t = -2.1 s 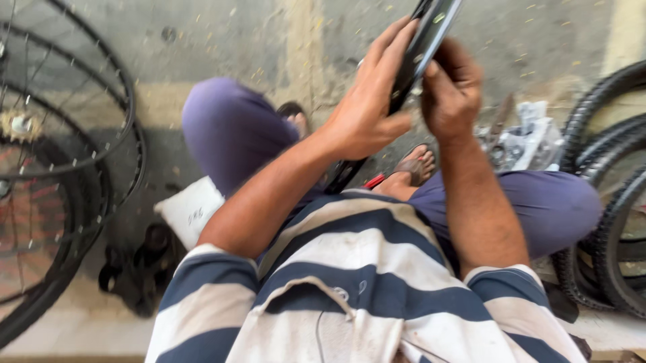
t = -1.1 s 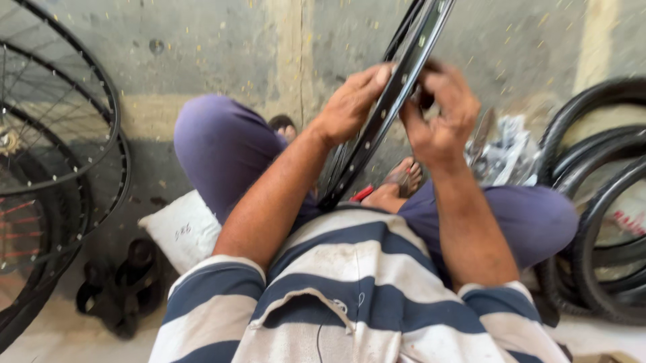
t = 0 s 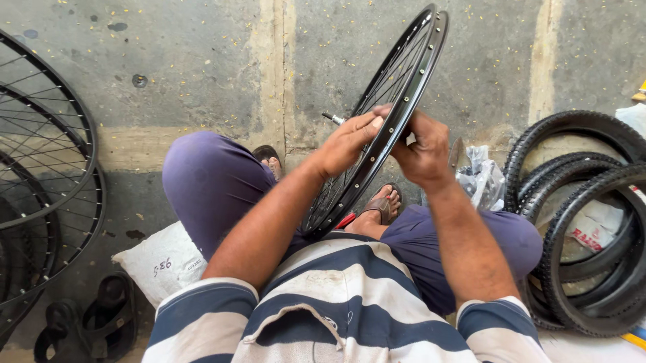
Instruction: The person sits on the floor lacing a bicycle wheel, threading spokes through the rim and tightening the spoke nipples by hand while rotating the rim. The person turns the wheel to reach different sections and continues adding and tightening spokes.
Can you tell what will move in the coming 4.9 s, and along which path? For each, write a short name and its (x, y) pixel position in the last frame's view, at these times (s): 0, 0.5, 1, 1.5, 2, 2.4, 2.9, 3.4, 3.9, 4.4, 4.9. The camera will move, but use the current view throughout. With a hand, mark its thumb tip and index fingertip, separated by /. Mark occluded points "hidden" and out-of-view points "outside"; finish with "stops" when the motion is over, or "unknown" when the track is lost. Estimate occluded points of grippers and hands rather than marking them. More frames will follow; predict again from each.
black spoked bicycle wheel without tire: (378, 126) (380, 125) (382, 124) (384, 124) (381, 122) (393, 119) (382, 120) (374, 119) (378, 119) (367, 123) (366, 122)
left hand: (377, 125)/(394, 112) (382, 119)/(401, 128) (353, 101)/(389, 123) (382, 118)/(398, 128) (366, 109)/(389, 115) (357, 219)/(357, 165) (363, 180)/(369, 111) (359, 180)/(351, 106) (366, 184)/(358, 108) (378, 172)/(359, 104) (374, 171)/(359, 102)
right hand: (376, 132)/(391, 113) (391, 148)/(394, 116) (365, 126)/(396, 129) (390, 142)/(390, 103) (362, 123)/(397, 120) (419, 121)/(410, 109) (390, 136)/(392, 125) (372, 137)/(379, 110) (389, 142)/(393, 126) (364, 125)/(365, 102) (384, 126)/(364, 104)

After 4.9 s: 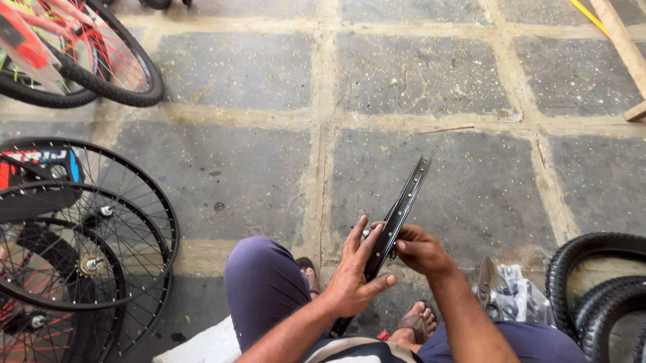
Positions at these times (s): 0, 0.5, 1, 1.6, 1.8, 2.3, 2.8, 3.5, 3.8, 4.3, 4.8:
black spoked bicycle wheel without tire: (385, 240) (382, 239) (394, 236) (400, 235) stops
left hand: (393, 280)/(376, 224) (391, 283)/(370, 229) (399, 295)/(379, 238) (402, 300)/(385, 245) (402, 301)/(384, 245) (403, 298)/(385, 242) (399, 296)/(373, 239) stops
right hand: (401, 245)/(384, 228) (388, 252)/(391, 238) (388, 249)/(396, 238) (392, 256)/(381, 247) (401, 261)/(391, 242) (401, 256)/(401, 246) (385, 246)/(404, 243) (382, 255)/(395, 240) (390, 255)/(403, 248) (390, 261)/(391, 240) (400, 253)/(399, 248)

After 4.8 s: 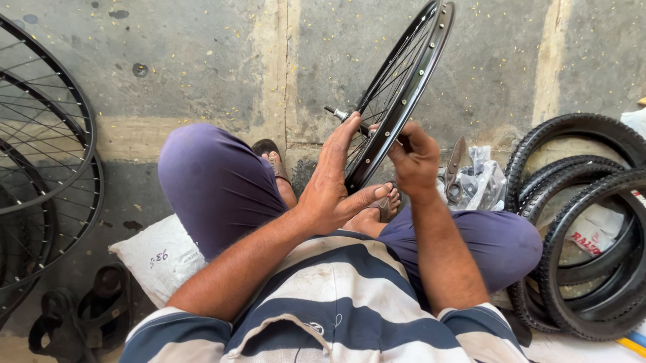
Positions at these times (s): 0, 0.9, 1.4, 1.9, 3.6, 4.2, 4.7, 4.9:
black spoked bicycle wheel without tire: (390, 111) (388, 111) (390, 111) (387, 109) (362, 152) (377, 120) (366, 125) (366, 124)
left hand: (383, 193)/(352, 118) (383, 193)/(352, 119) (383, 191)/(355, 119) (355, 199)/(361, 144) (365, 122)/(383, 118) (358, 100)/(390, 116) (371, 107)/(389, 110) (374, 102)/(391, 108)
right hand: (386, 136)/(384, 129) (389, 137)/(382, 123) (367, 131)/(388, 118) (405, 114)/(398, 104) (374, 121)/(404, 123) (379, 132)/(391, 109) (381, 130)/(387, 103) (379, 127)/(376, 92)

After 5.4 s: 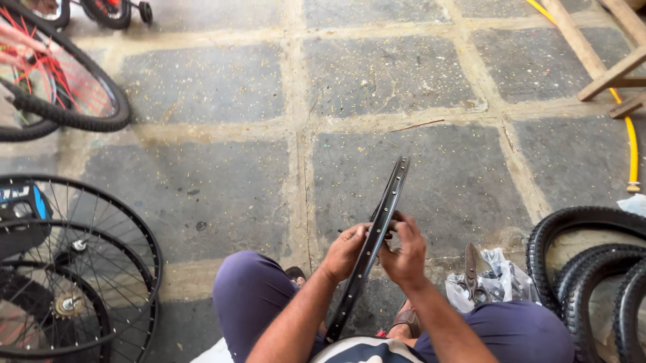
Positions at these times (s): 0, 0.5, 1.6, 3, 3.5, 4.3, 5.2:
left hand: (368, 225)/(385, 223) (380, 214)/(398, 218) (370, 216)/(390, 219) (349, 195)/(395, 218) (367, 231)/(383, 230) (374, 235)/(389, 230) (351, 231)/(381, 233)
right hand: (374, 235)/(387, 222) (515, 307)/(545, 279) (397, 229)/(393, 217) (373, 234)/(373, 218) (379, 235)/(392, 229) (378, 253)/(374, 229) (364, 233)/(387, 238)

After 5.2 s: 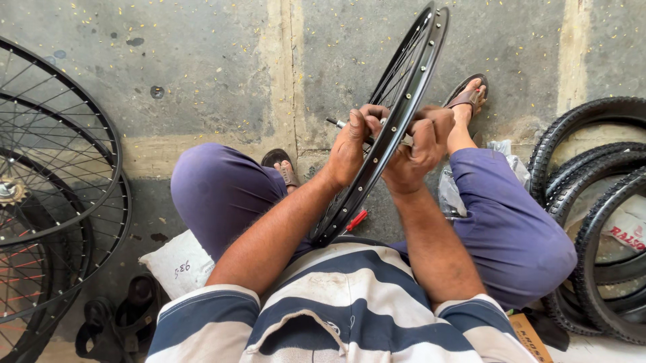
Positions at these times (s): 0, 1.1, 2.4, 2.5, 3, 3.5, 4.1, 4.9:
black spoked bicycle wheel without tire: (382, 126) (361, 123) (370, 131) (371, 131) (366, 130) (370, 127) (378, 129) (370, 130)
left hand: (352, 113)/(389, 117) (363, 164)/(349, 93) (368, 120)/(387, 118) (372, 114)/(392, 119) (374, 94)/(389, 101) (378, 116)/(393, 122) (370, 131)/(387, 137) (365, 118)/(380, 119)
right hand: (369, 119)/(400, 128) (379, 113)/(380, 93) (383, 133)/(387, 110) (386, 134)/(387, 102) (375, 108)/(393, 104) (378, 141)/(382, 100) (371, 132)/(387, 116) (377, 125)/(391, 115)

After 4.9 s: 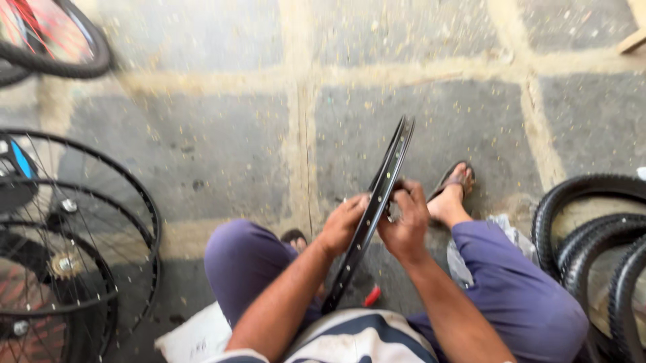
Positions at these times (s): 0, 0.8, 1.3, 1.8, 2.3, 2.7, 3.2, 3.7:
left hand: (367, 201)/(380, 202) (358, 170)/(381, 188) (373, 211)/(390, 203) (375, 205)/(392, 211) (386, 197)/(397, 211) (361, 180)/(381, 183) (360, 184)/(375, 176) (392, 231)/(375, 174)
right hand: (375, 205)/(386, 197) (363, 193)/(383, 194) (388, 214)/(397, 203) (390, 230)/(394, 220) (381, 210)/(383, 182) (373, 192)/(387, 188) (390, 196)/(389, 181) (396, 183)/(385, 170)

